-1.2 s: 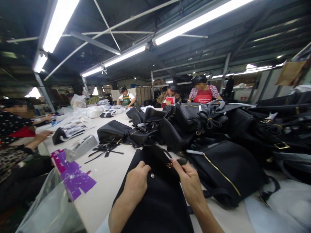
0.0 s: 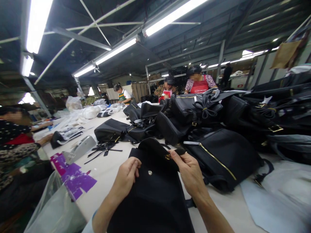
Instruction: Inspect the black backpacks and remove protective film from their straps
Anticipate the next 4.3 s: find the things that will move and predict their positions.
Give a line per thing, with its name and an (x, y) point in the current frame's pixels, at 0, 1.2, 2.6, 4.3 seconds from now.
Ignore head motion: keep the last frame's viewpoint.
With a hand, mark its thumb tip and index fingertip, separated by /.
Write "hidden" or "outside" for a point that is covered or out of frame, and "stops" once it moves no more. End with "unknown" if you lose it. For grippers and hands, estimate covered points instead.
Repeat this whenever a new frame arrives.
black flap backpack with gold buckle: (152, 193) (154, 192) (155, 190) (151, 185)
left hand: (139, 163)/(143, 169) (147, 175)/(149, 172) (153, 188)/(149, 201) unknown
right hand: (171, 151)/(166, 153) (169, 151)/(166, 158) (171, 150)/(167, 158) (164, 156)/(161, 164)

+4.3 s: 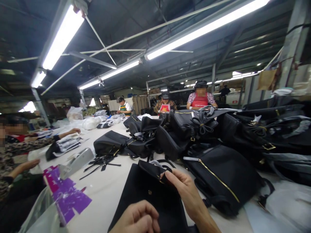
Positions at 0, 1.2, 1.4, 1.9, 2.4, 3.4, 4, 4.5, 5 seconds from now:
black flap backpack with gold buckle: (152, 204) (152, 212) (151, 210) (151, 207) (146, 203) (149, 215) stops
right hand: (165, 172)/(162, 181) (161, 193)/(159, 195) (161, 184)/(161, 186) (171, 173)/(171, 173) (167, 188)/(157, 192) (163, 200)/(161, 188) (163, 196)/(164, 184) stops

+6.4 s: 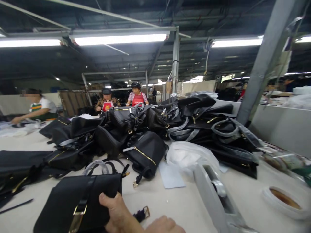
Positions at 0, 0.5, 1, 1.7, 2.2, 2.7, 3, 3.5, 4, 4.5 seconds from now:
black flap backpack with gold buckle: (80, 208) (73, 224) outside outside outside outside outside outside outside outside

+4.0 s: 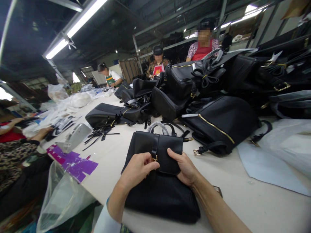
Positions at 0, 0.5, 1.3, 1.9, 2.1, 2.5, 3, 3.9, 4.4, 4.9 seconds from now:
left hand: (159, 164)/(153, 169) (159, 165)/(154, 169) (161, 161)/(157, 169) (158, 163)/(158, 169) (154, 164)/(153, 169) (160, 164)/(152, 168) (159, 165)/(153, 165) (152, 163)/(155, 168) (152, 161)/(157, 165) (150, 160)/(153, 166)
right hand: (166, 148)/(164, 147) (166, 148)/(164, 148) (165, 148)/(164, 148) (162, 152)/(162, 151) stops

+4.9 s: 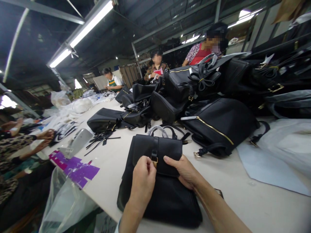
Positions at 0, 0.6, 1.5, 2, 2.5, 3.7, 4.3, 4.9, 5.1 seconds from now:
black flap backpack with gold buckle: (159, 180) (159, 180) (158, 181) (154, 180) (155, 178) (159, 170) (157, 168) (141, 169) (141, 169)
left hand: (150, 163)/(153, 169) (152, 161)/(154, 170) (148, 170)/(147, 178) unknown
right hand: (163, 156)/(161, 151) (163, 157)/(162, 152) (163, 156)/(161, 152) (163, 157)/(162, 150) (177, 148)/(175, 149) (205, 137)/(201, 136) (186, 141)/(185, 137) (173, 151)/(167, 149) (172, 151)/(165, 150)

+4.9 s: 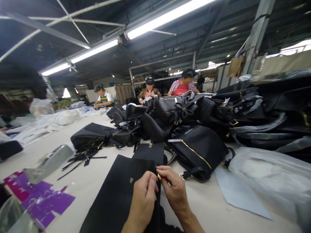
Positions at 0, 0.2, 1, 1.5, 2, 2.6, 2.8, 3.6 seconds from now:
black flap backpack with gold buckle: (129, 195) (129, 195) (127, 200) (122, 201) (123, 202) (122, 203) (122, 205) (122, 207)
left hand: (155, 176)/(159, 187) (152, 174)/(156, 184) (155, 181)/(158, 194) (151, 184)/(152, 196) (148, 180)/(151, 194) (153, 185)/(151, 197) (153, 187)/(151, 196) (155, 188)/(152, 201)
right hand: (161, 175)/(155, 172) (160, 175)/(154, 173) (156, 181)/(149, 172) (154, 185)/(146, 180) (155, 182)/(151, 187) (155, 185)/(153, 192) (155, 188)/(152, 194) (155, 187)/(155, 194)

